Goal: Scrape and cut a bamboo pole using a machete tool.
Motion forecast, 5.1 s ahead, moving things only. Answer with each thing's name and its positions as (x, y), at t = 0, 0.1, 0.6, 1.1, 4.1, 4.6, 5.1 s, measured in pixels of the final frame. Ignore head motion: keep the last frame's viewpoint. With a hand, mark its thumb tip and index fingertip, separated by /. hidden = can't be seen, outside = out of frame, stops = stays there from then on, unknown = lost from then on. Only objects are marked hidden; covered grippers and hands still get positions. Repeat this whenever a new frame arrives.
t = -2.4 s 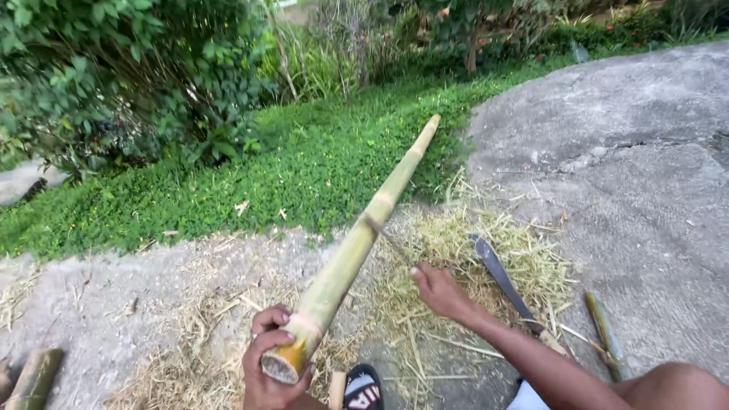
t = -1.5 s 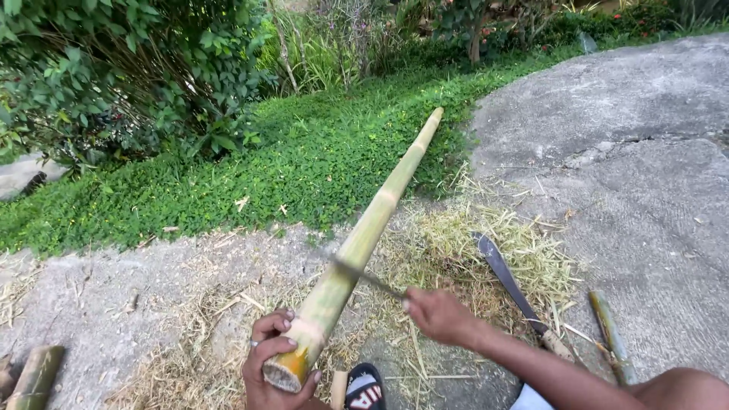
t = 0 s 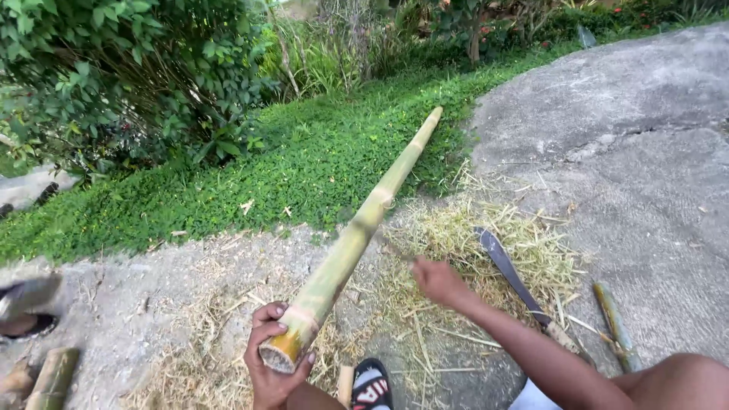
long bamboo pole: (367, 220) (370, 219) (360, 216) (359, 220) hidden (422, 258) (438, 197)
small knife with brown handle: (401, 252) (435, 234) (372, 299) (388, 271) (458, 316) (468, 339) (468, 339)
left hand: (314, 352)/(287, 326) (314, 354)/(287, 326) (294, 332)/(263, 314) (294, 335)/(267, 320) unknown
right hand: (407, 278)/(416, 284) (436, 247)/(436, 258) (391, 312)/(394, 318) (399, 292)/(402, 305) (456, 323)/(459, 323) (405, 322)/(405, 319) (426, 190)/(437, 139)

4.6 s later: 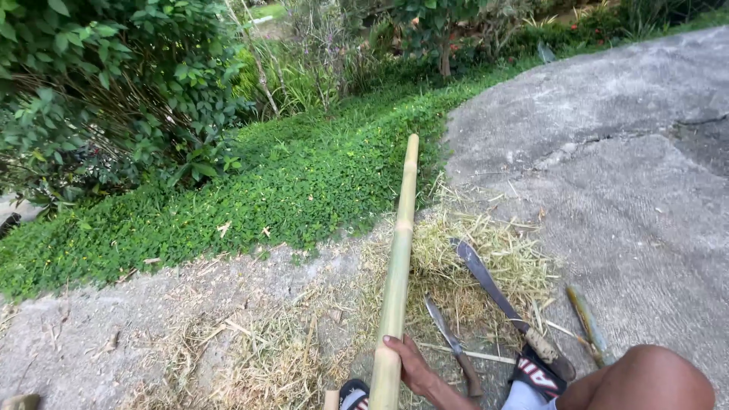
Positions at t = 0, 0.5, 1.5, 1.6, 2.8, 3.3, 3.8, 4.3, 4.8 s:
long bamboo pole: (399, 268) (401, 208) (306, 169) (305, 166) (322, 193) (332, 206) (327, 210) (338, 203) (341, 200)
long dark machete: (508, 309) (504, 303) (497, 293) (496, 292) (489, 276) (447, 251) (456, 262) (440, 252) (435, 252)
right hand: (385, 333)/(386, 330) (382, 203)/(392, 154) (500, 322)/(513, 314) (504, 322)/(517, 312) (487, 290)/(485, 294) (458, 271)/(457, 286) (460, 276)/(458, 288) (443, 263)/(441, 279) (442, 263)/(443, 273)

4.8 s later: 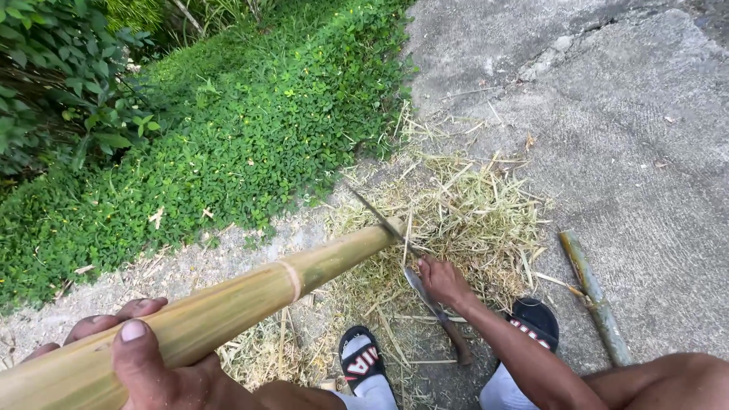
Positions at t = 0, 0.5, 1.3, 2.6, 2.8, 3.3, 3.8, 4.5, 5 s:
long bamboo pole: (239, 304) (248, 302) (258, 313) (271, 329) (264, 320) (256, 321) (254, 323) (255, 329) (258, 347)
long dark machete: (410, 248) (412, 250) (422, 256) (426, 256) (428, 255) (420, 253) (419, 245) (425, 254) (424, 257)
left hand: (137, 325)/(52, 359) (142, 340)/(60, 367) (144, 358)/(86, 381) (156, 374)/(86, 404) (190, 367)/(120, 376) (154, 367)/(75, 401) (161, 376)/(82, 399) (172, 359)/(84, 389) (159, 367)/outside
right hand: (421, 259)/(423, 264) (424, 260)/(426, 274) (434, 263)/(438, 285) (434, 266)/(434, 286) (438, 267)/(436, 282) (432, 265)/(430, 281) (429, 256)/(429, 274) (436, 264)/(439, 284) (432, 262)/(440, 288)

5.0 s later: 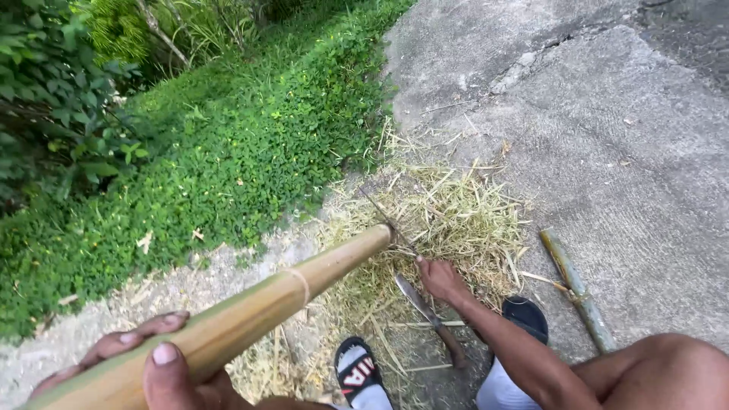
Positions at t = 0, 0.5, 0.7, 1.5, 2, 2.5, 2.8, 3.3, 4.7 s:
long bamboo pole: (253, 311) (250, 291) (251, 288) (252, 293) (251, 304) (249, 300) (245, 297) (267, 305) (269, 314)
left hand: (161, 326)/(86, 365) (169, 310)/(85, 345) (179, 314)/(93, 347) (168, 309)/(80, 348) (176, 311)/(107, 338) (179, 325)/(50, 359) (176, 329)/(66, 356) (132, 357)/(121, 348) (204, 360)/(116, 382)
right hand: (418, 251)/(427, 277) (418, 252)/(421, 279) (417, 254)/(420, 271) (414, 256)/(413, 271) (413, 257)/(413, 278) (422, 259)/(425, 273) (430, 267)/(429, 262) (419, 261)/(418, 259) (420, 252)/(422, 272)

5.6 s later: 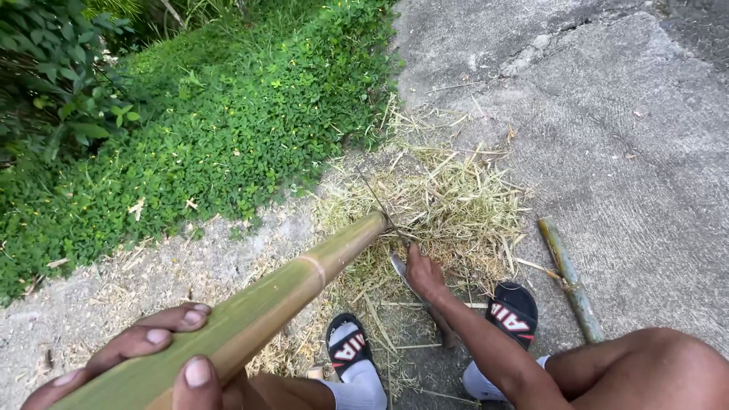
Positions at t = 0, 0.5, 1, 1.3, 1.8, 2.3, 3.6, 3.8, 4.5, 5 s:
long bamboo pole: (262, 305) (246, 310) (240, 318) (236, 333) (242, 316) (256, 316) (249, 304) (249, 309) (246, 303) (253, 301)
left hand: (191, 341)/(94, 379) (190, 337)/(83, 374) (196, 329)/(83, 358) (195, 353)/(67, 387) (189, 345)/(86, 386) (190, 352)/(97, 391) (142, 357)/(77, 377) (147, 366)/(94, 378) (145, 371)/(101, 381) (143, 363)/(104, 381)
right hand: (411, 255)/(411, 259) (404, 244)/(410, 264) (408, 253)/(410, 248) (408, 246)/(409, 251) (412, 247)/(413, 253) (413, 249)/(414, 254) (411, 242)/(413, 257) stops

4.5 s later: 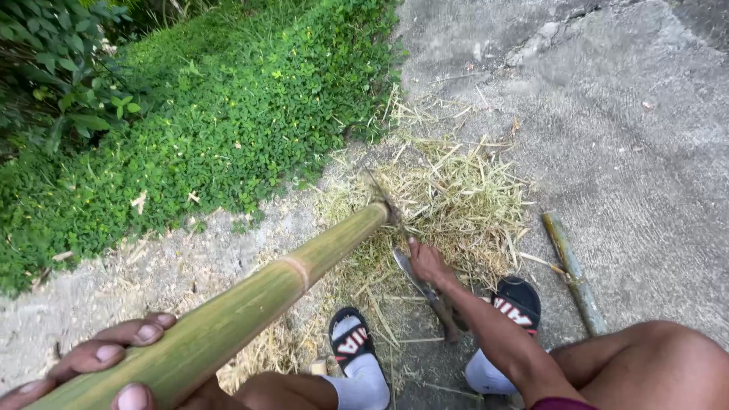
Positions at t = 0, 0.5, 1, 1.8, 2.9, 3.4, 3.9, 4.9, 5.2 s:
long bamboo pole: (247, 305) (254, 303) (246, 304) (250, 310) (252, 312) (251, 316) (246, 319) (241, 327) (243, 325)
left hand: (145, 374)/(102, 383) (144, 365)/(104, 384) (144, 363)/(75, 380) (158, 371)/(78, 393) (160, 389)/(80, 389) (161, 398)/(77, 384) (127, 407)/(63, 387) outside/(68, 398) outside/(80, 399)

